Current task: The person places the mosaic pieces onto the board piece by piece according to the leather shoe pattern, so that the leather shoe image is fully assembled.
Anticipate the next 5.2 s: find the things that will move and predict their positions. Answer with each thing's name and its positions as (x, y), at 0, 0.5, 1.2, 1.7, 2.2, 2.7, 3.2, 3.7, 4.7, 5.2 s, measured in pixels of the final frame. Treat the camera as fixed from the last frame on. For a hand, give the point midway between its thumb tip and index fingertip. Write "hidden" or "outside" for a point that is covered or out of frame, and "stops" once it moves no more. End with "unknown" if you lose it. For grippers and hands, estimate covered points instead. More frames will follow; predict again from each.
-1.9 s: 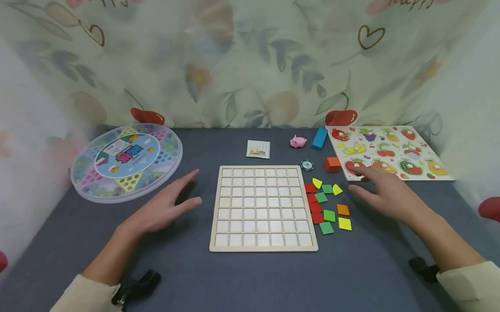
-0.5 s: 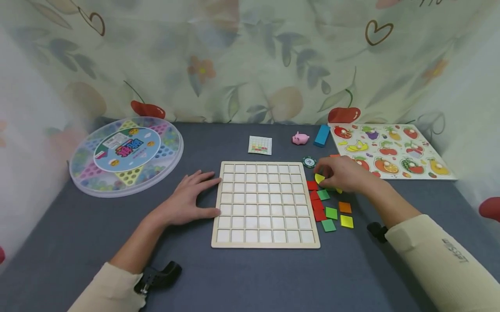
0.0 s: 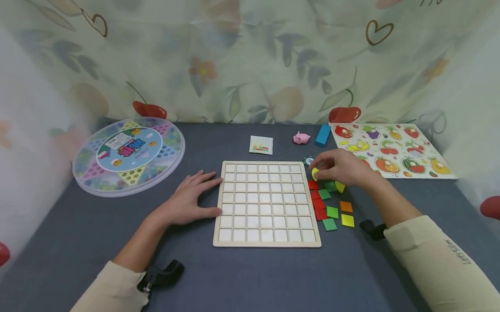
yellow cut-corner mosaic tile: (315, 174) (281, 172) (243, 189) (240, 200) stops
yellow cut-corner mosaic tile: (340, 187) (340, 187) (340, 187) (340, 187) (340, 187) (340, 187) (340, 187) (340, 188) (330, 178) (286, 187)
right hand: (309, 173) (277, 171) (244, 187) (241, 196) (241, 195) (272, 184) (314, 181) (334, 186) (322, 179) (280, 184)

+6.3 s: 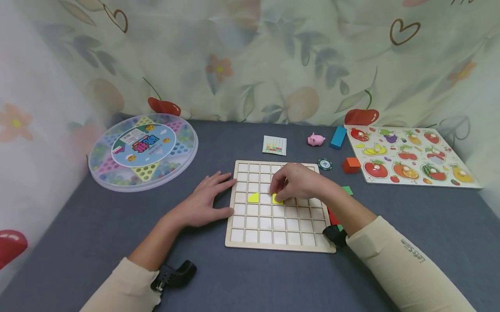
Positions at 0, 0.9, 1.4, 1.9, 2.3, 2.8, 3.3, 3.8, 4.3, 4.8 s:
yellow square mosaic tile: (364, 227) (364, 227) (364, 227) (364, 227) (363, 225) (352, 209) (295, 202) (266, 210) stops
right hand: (274, 196) (299, 192) (334, 205) (355, 223) (354, 224) (342, 207) (290, 198) (266, 204) (264, 206) (280, 198)

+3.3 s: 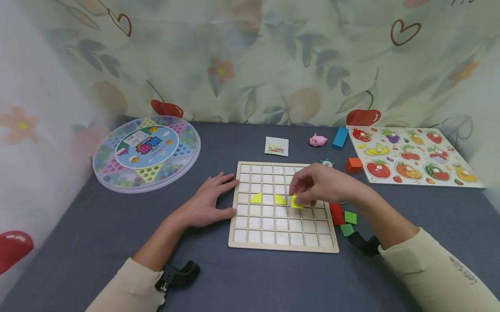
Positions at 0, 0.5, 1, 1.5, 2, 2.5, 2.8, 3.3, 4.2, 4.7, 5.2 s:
yellow square mosaic tile: (297, 202) (268, 210) stops
orange square mosaic tile: (366, 212) (366, 212) (366, 212) (366, 212) (366, 212) (366, 212) (365, 210) (365, 209) (284, 196) (255, 207) (255, 211)
right hand: (293, 199) (268, 205) (266, 206) (282, 198) (317, 196) (347, 201) (352, 206) (357, 207) (282, 194) (255, 202) (254, 206)

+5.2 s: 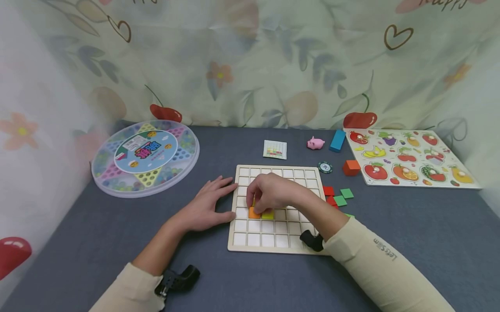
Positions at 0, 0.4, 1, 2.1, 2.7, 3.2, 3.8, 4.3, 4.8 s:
green square mosaic tile: (346, 232) (346, 232) (346, 232) (345, 232) (346, 233) (350, 235) (316, 214) (275, 210) (253, 226)
right hand: (253, 209) (253, 209) (288, 208) (339, 227) (341, 232) (343, 235) (312, 211) (274, 207) (253, 221)

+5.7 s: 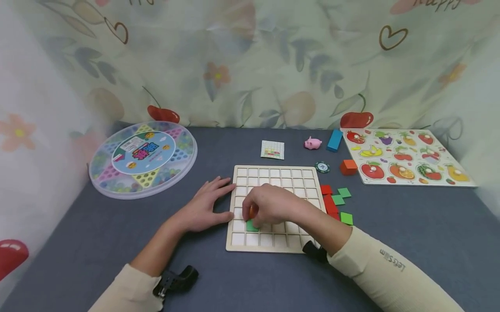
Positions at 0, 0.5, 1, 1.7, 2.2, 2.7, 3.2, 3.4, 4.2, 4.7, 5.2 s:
red square mosaic tile: (334, 220) (334, 220) (334, 220) (334, 220) (336, 223) (308, 214) (273, 221) (267, 223) stops
right hand: (250, 221) (270, 207) (307, 201) (328, 218) (331, 218) (302, 210) (271, 214) (265, 216) (263, 219) (286, 209) (318, 204)

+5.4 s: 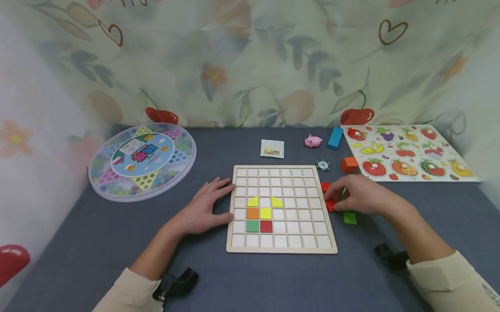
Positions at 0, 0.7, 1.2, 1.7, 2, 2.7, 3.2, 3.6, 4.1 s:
red square mosaic tile: (331, 206) (335, 211) (319, 201) (290, 211) (281, 222) (280, 226) stops
right hand: (325, 203) (330, 209) (313, 199) (287, 207) (279, 215) (281, 216) (310, 208) (335, 210) (343, 217)

